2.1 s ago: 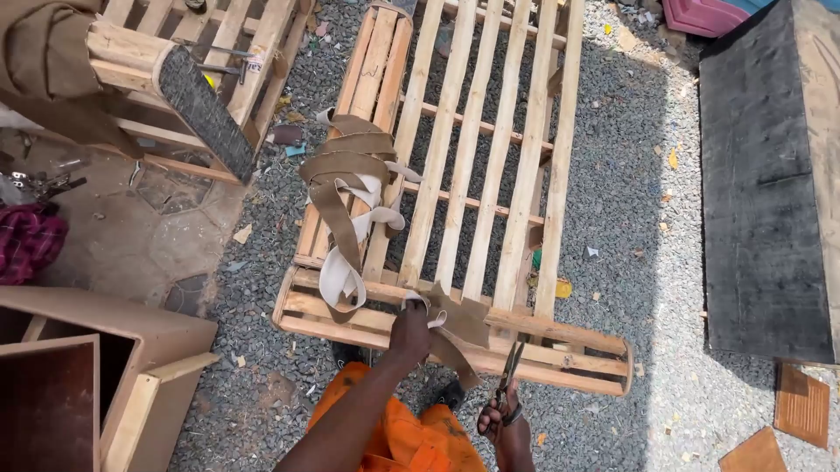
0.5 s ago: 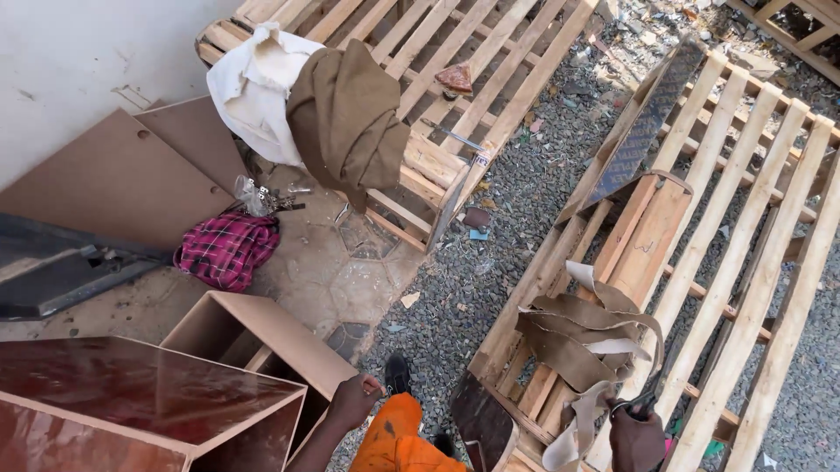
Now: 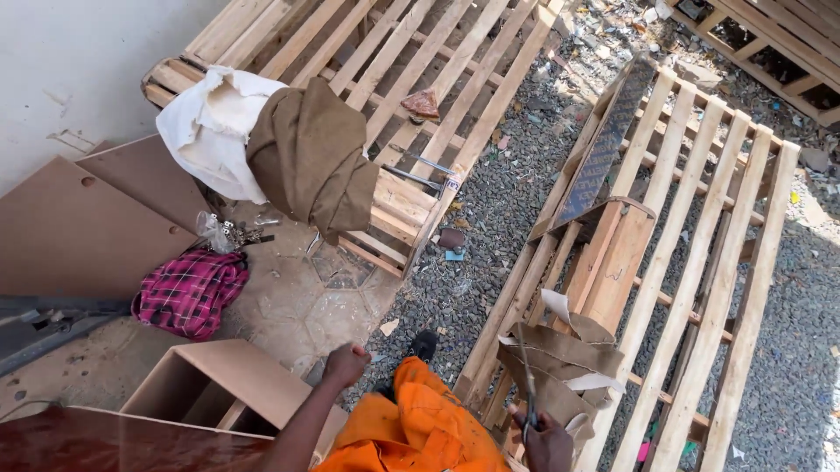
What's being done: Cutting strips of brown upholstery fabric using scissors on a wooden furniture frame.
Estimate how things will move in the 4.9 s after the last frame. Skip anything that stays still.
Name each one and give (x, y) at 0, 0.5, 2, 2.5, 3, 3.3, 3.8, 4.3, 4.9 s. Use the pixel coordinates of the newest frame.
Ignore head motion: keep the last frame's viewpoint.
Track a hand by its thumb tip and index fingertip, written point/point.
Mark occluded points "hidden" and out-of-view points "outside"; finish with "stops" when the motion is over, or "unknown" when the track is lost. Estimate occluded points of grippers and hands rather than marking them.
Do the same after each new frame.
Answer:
large metal scissors: (530, 391) hidden hidden hidden (464, 374) (458, 367) outside outside outside
large brown fabric sheet: (312, 155) (315, 160) (439, 321) (439, 330) (437, 305) (416, 305) outside outside outside
left hand: (370, 357)/(363, 361) (325, 202)/(307, 194) (390, 365)/(385, 371) (410, 292)/(396, 290) (447, 363)/(430, 363) (432, 363)/(425, 365) (477, 256)/(459, 265) (833, 356)/(739, 320) outside

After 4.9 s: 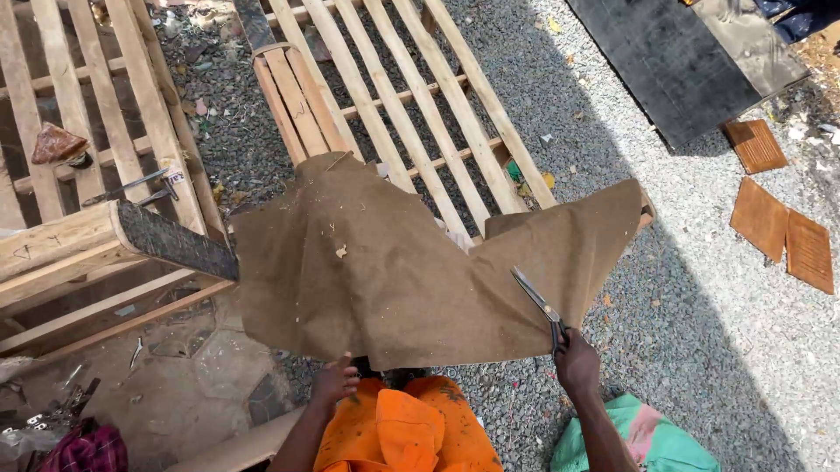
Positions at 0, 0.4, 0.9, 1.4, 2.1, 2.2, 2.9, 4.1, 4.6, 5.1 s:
large metal scissors: (547, 311) (563, 318) (541, 422) (520, 402) (513, 389) (509, 385) (499, 347) (486, 312) (486, 271) (458, 316)
large brown fabric sheet: (407, 282) (436, 286) (441, 291) (435, 289) (429, 285) (428, 284) (419, 286) (398, 283) (393, 282) (368, 266)
left hand: (347, 356)/(348, 365) (485, 350)/(478, 358) (488, 356)/(484, 356) (490, 361)/(487, 364) (486, 361)/(488, 370) (484, 361)/(484, 369) (481, 374)/(482, 383) (480, 396)/(492, 395) (476, 414)/(477, 417) (398, 350)/(386, 370)
right hand: (560, 349)/(560, 344) (573, 348)/(573, 345) (559, 423)/(554, 470) (517, 403)/(530, 440) (508, 395)/(522, 426) (509, 392)/(518, 427) (501, 347)/(509, 380) (479, 306)/(492, 333) (482, 269)/(483, 298) (469, 345)/(476, 349)

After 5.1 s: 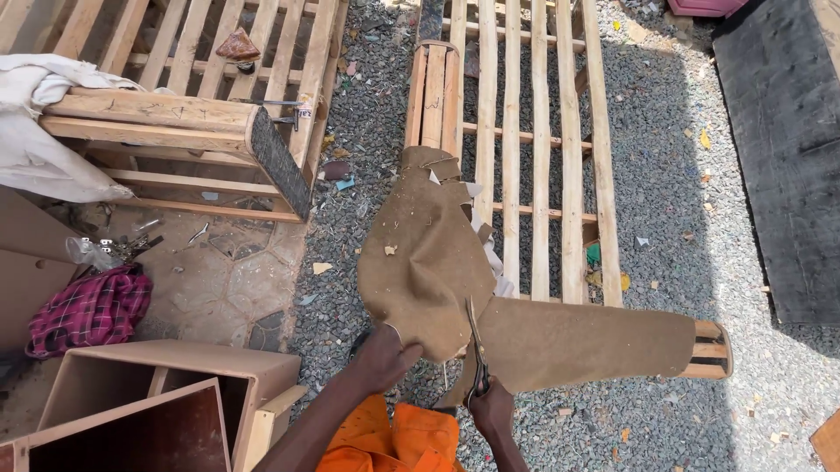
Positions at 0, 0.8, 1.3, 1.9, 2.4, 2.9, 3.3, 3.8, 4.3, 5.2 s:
large metal scissors: (478, 354) (471, 329) (507, 399) (589, 403) (715, 467) (618, 387) (421, 344) (496, 422) outside outside
large brown fabric sheet: (423, 262) (170, 102) (240, 175) stops
smaller brown fabric piece: (577, 345) (577, 345) (577, 345) (566, 343) (594, 370) (583, 269) (435, 274) (441, 288) (444, 287) (446, 323)
left hand: (414, 348)/(394, 359) (145, 34)/(102, 1) (456, 337)/(455, 338) (551, 401)/(533, 399) (607, 328)/(587, 328) (570, 161)/(560, 168) (377, 177)/(354, 171) (374, 368)/(364, 355) (378, 389)/(374, 382) (390, 455)/(386, 442)
right hand: (474, 387)/(479, 395) (441, 360)/(451, 370) (474, 404)/(478, 417) (539, 420)/(556, 421) outside (590, 429)/(604, 424) (416, 386)/(430, 388) (469, 442)/(479, 456) outside outside

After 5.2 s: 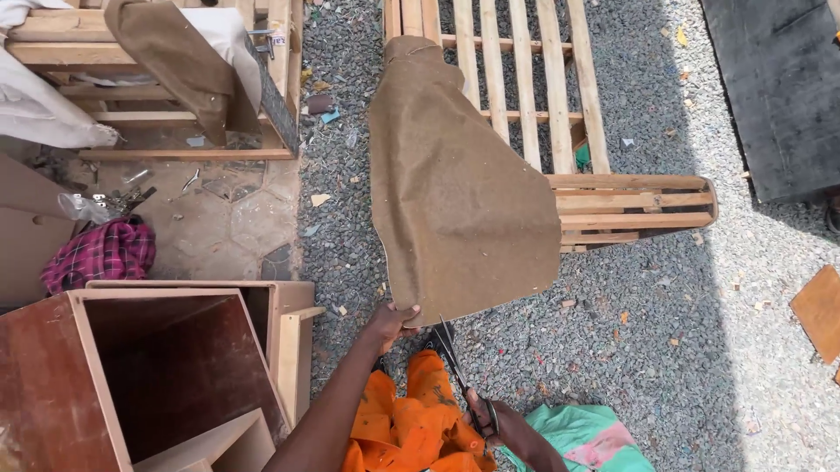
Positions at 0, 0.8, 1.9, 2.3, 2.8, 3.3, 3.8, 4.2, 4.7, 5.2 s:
large metal scissors: (462, 380) (430, 341) (422, 327) (425, 300) (428, 279) (426, 260) (421, 246) (412, 211) (401, 212) (398, 204)
smaller brown fabric piece: (453, 210) (451, 209) (454, 209) (460, 209) (462, 197) (461, 198) (461, 204) (454, 187) (433, 152) (434, 152)
brown fabric strip: hidden hidden hidden hidden (403, 263) (412, 279) (410, 280) (404, 257) (380, 189) (385, 201)
left hand: (419, 307)/(413, 304) (414, 315)/(409, 319) (410, 315)/(399, 322) (413, 313)/(406, 317) (416, 306)/(409, 309) (420, 329)/(415, 341) (418, 334)/(420, 348) (417, 319)/(422, 311) (402, 216)/(395, 207) (408, 230)/(405, 231)
right hand: (472, 387)/(466, 425) (429, 362)/(450, 390) (423, 344)/(431, 377) (431, 318)/(434, 350) (425, 284)/(430, 314) (426, 271)/(429, 306) (420, 241)/(434, 272) (409, 211)/(423, 241) (404, 218)/(408, 251) (404, 201)/(403, 240)

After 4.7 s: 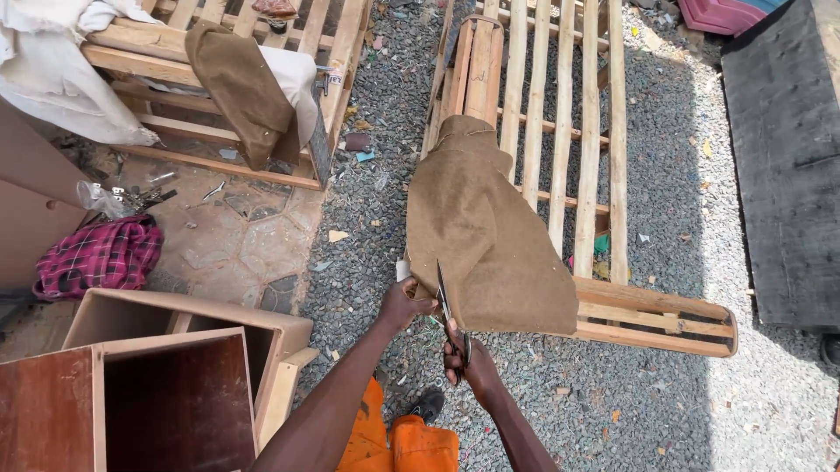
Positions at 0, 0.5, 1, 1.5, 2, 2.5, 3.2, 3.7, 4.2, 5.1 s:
large metal scissors: (448, 315) (441, 298) (439, 281) (434, 256) (436, 228) (434, 217) (450, 197) (459, 175) (505, 152) (574, 238)
smaller brown fabric piece: (483, 249) (485, 250) (481, 251) (483, 249) (488, 245) (484, 260) (475, 284) (475, 284) (491, 269) (521, 254)
brown fabric strip: (420, 269) (423, 284) (426, 290) (424, 283) (424, 273) (418, 283) (424, 282) (424, 301) (438, 268) (522, 183)
left hand: (437, 302)/(430, 290) (439, 316)/(435, 315) (436, 328)/(424, 342) (436, 326)/(417, 346) (434, 325)/(434, 339) (427, 340)/(433, 356) (425, 355)/(431, 369) (421, 361)/(419, 370) (410, 347)/(416, 355) (586, 155)/(557, 169)
right hand: (450, 323)/(447, 357) (450, 298)/(439, 336) (438, 276)/(439, 310) (439, 247)/(438, 282) (444, 216)/(437, 259) (436, 207)/(438, 239) (458, 178)/(449, 212) (479, 161)/(449, 196) (520, 131)/(501, 162) (539, 273)/(546, 264)

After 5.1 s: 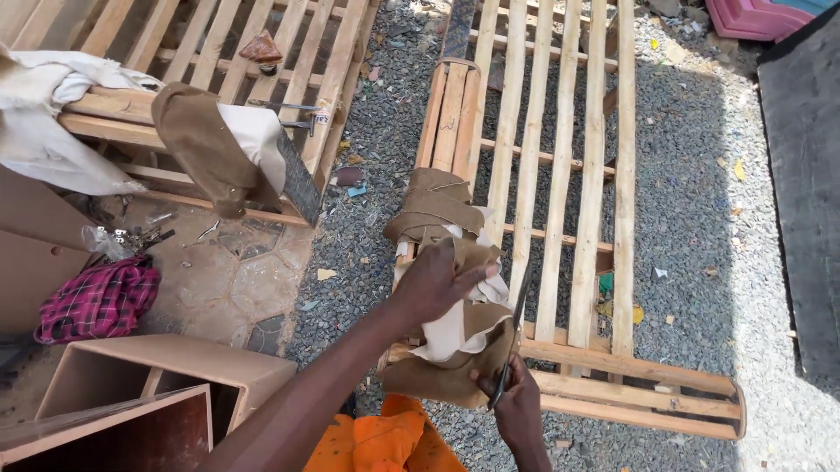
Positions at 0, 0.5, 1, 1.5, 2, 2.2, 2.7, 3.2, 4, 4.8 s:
large metal scissors: (512, 338) (614, 406) (668, 365) outside outside outside (745, 434) outside outside outside
smaller brown fabric piece: (453, 354) (529, 390) (553, 400) (666, 351) (496, 410) (504, 420) (575, 391) (629, 393) (583, 432) (586, 442)
brown fabric strip: (462, 269) (535, 185) (445, 219) stops
left hand: (495, 272)/(469, 280) (488, 215)/(479, 203) (484, 430)/(488, 380) (576, 406)/(574, 379) outside/(503, 469) outside (492, 337)/(469, 338) (524, 361)/(486, 340) outside outside
right hand: (468, 381)/(481, 366) (560, 437)/(576, 435) (605, 401)/(617, 383) (721, 349)/(776, 340) outside outside (676, 439)/(700, 441) (773, 449)/(800, 455) outside outside

